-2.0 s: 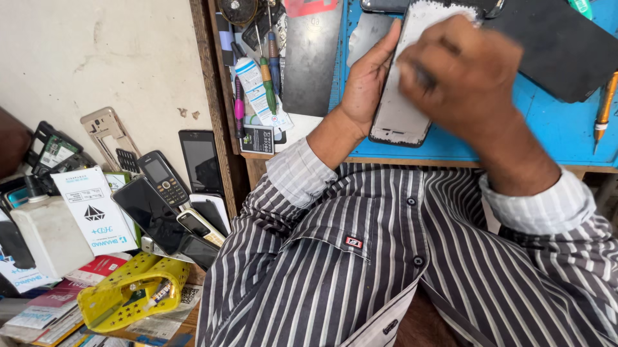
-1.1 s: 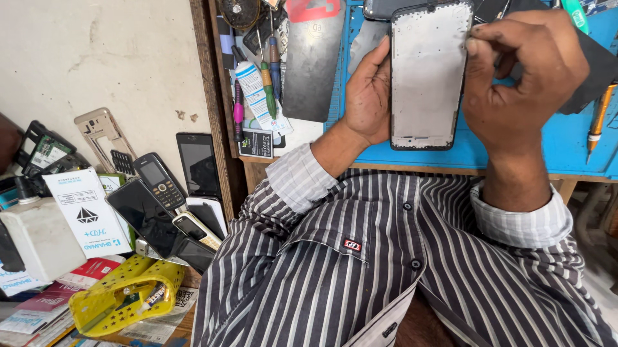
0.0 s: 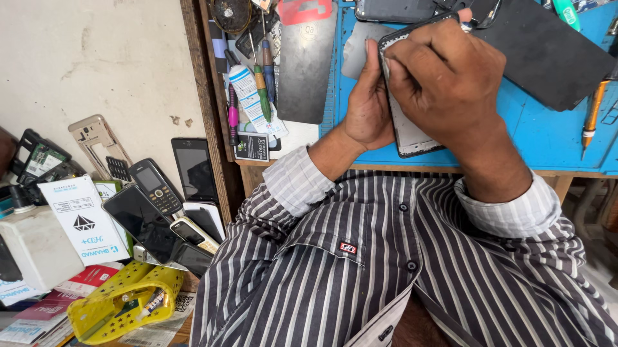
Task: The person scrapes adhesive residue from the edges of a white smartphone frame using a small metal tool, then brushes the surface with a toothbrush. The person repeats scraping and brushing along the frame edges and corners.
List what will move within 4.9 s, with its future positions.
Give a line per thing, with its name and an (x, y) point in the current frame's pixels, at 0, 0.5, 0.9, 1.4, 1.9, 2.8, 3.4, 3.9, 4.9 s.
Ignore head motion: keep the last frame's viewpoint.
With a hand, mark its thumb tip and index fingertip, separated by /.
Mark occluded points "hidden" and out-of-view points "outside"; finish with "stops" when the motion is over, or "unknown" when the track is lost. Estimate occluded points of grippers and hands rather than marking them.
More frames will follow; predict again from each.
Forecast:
white smartphone frame with black edges: (427, 87) (419, 95) (415, 84) (416, 90) (413, 90) (413, 94) stops
small metal scraping tool: hidden hidden hidden (390, 101) (392, 78) (394, 92) (391, 91) (392, 80) (397, 79)
left hand: (368, 46)/(423, 57) (372, 46)/(424, 51) (360, 35)/(438, 42) (365, 41)/(428, 49) (369, 41)/(414, 49) (373, 45)/(418, 50) stops
right hand: (393, 53)/(397, 52) (400, 55)/(401, 55) (391, 131)/(389, 123) (396, 93)/(394, 93) (399, 74)/(402, 75) (400, 85)/(402, 88) (396, 85)/(400, 87) (404, 76)/(406, 77) (405, 74)/(409, 76)

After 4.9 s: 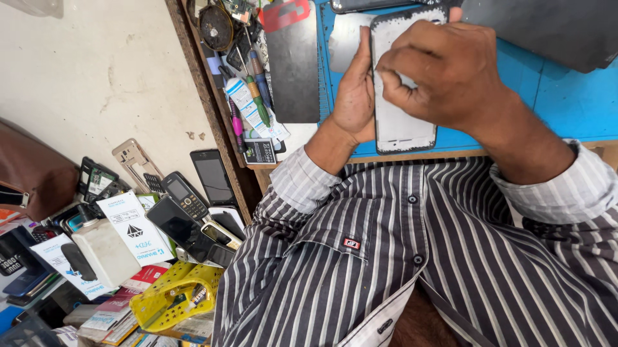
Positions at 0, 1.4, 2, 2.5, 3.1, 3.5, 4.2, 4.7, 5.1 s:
white smartphone frame with black edges: (408, 81) (408, 86) (404, 80) (403, 76) (400, 77) (402, 79) (406, 73) (394, 59) (406, 81)
small metal scraping tool: (380, 69) (403, 22) (392, 46) (396, 75) (377, 60) (379, 61) (388, 85) (352, 136) (410, 8)
left hand: (360, 37)/(407, 33) (377, 42)/(419, 49) (371, 36)/(408, 35) (370, 33)/(405, 34) (371, 41)/(397, 41) (372, 42)/(398, 43) (375, 27)/(416, 27) (367, 32)/(421, 23) (381, 40)/(423, 43)
right hand: (388, 63)/(391, 65) (401, 21)/(412, 20) (395, 43)/(402, 45) (383, 65)/(390, 65) (381, 59)/(391, 62) (382, 61)/(391, 62) (370, 85)/(371, 88) (355, 128)/(359, 126) (417, 9)/(422, 9)

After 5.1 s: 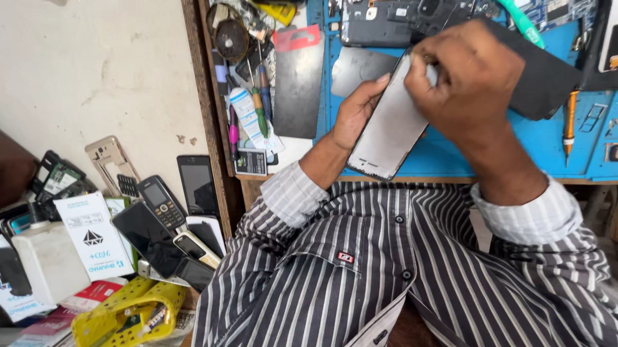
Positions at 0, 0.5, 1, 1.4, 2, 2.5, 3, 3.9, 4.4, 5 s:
white smartphone frame with black edges: (401, 116) (408, 113) (414, 105) (398, 88) (422, 126) (412, 122) (409, 118) (406, 117) (405, 110) (402, 104)
small metal scraping tool: (419, 55) (400, 78) (407, 60) (456, 60) (490, 87) (486, 61) (443, 52) (427, 65) (411, 94) (353, 156)
left hand: (382, 78)/(418, 86) (363, 84)/(405, 72) (373, 84)/(409, 51) (334, 59)/(411, 42) (353, 68)/(433, 65) (398, 88)/(450, 105) (386, 90)/(425, 95) (389, 90)/(423, 107) (389, 80)/(419, 91) (386, 81)/(433, 87)
right hand: (424, 57)/(429, 58) (397, 76)/(407, 74) (409, 61)/(422, 59) (462, 57)/(467, 63) (493, 86)/(501, 85) (484, 64)/(498, 60) (450, 55)/(453, 54) (428, 67)/(436, 70) (392, 96)/(393, 93) (361, 150)/(351, 152)

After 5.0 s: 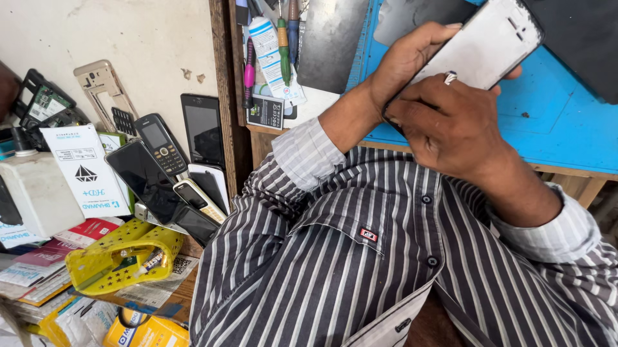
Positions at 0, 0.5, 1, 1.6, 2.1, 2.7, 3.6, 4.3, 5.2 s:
white smartphone frame with black edges: (464, 60) (470, 65) (473, 71) (473, 71) (470, 72) (466, 65) (455, 74) (456, 57) (415, 76)
small metal scraping tool: (392, 120) (394, 114) (397, 125) (393, 121) (394, 119) (392, 115) (470, 73) hidden (511, 72)
left hand: (450, 27)/(509, 42) (459, 34)/(507, 60) (462, 40)/(502, 65) (459, 41)/(502, 65) (462, 42)/(506, 68) (443, 35)/(501, 41) (446, 30)/(480, 40) (437, 26)/(495, 9) (412, 132)/(397, 39)
right hand: (402, 113)/(391, 114) (400, 118)/(398, 112) (403, 128)/(403, 118) (397, 122)/(401, 116) (395, 115)/(400, 105) (395, 113)/(404, 108) (466, 60)/(466, 59) (434, 120)/(420, 114) (517, 72)/(517, 68)

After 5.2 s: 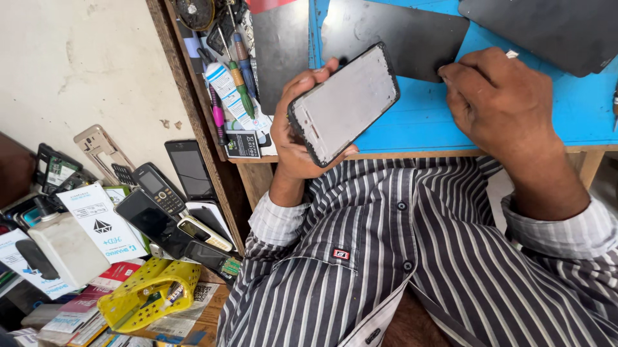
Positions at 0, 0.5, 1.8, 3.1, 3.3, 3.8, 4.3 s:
white smartphone frame with black edges: (344, 104) (348, 105) (351, 106) (360, 111) (365, 114) (378, 123) (378, 124)
small metal scraping tool: (443, 76) (411, 77) (409, 83) (410, 79) (411, 89) (405, 102) (400, 117)
left hand: (360, 152)/(313, 79) (361, 151)/(318, 90) (375, 146)/(328, 94) (378, 152)/(344, 117) (380, 153)/(351, 124) (386, 161)/(372, 147) (380, 170)/(377, 154)
right hand: (450, 75)/(446, 73) (410, 79)/(416, 71) (414, 83)/(414, 75) (414, 86)/(415, 79) (415, 91)/(417, 84) (410, 108)/(412, 100) (401, 129)/(402, 120)

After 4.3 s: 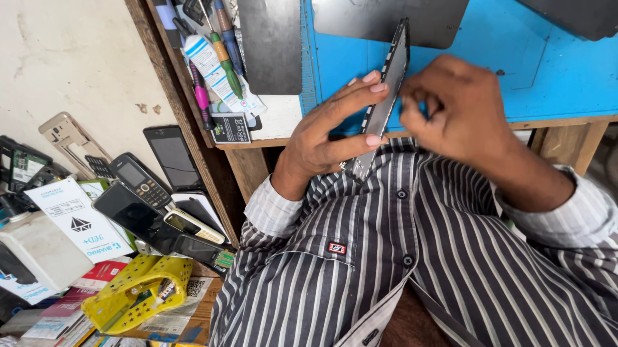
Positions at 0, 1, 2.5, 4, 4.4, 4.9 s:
white smartphone frame with black edges: (380, 102) (327, 82) (372, 45) (387, 45) (382, 55) (382, 54)
small metal scraping tool: (403, 95) (444, 93) hidden (361, 35) outside outside
left hand: (382, 154)/(379, 136) (307, 137)/(330, 39) (337, 5)/(400, 12) (345, 11)/(412, 42) (346, 21)/(429, 21) (349, 12)/(430, 16)
right hand: (403, 109)/(404, 98) (440, 93)/(454, 86) (343, 105)/(339, 105) (370, 31)/(387, 36) outside outside

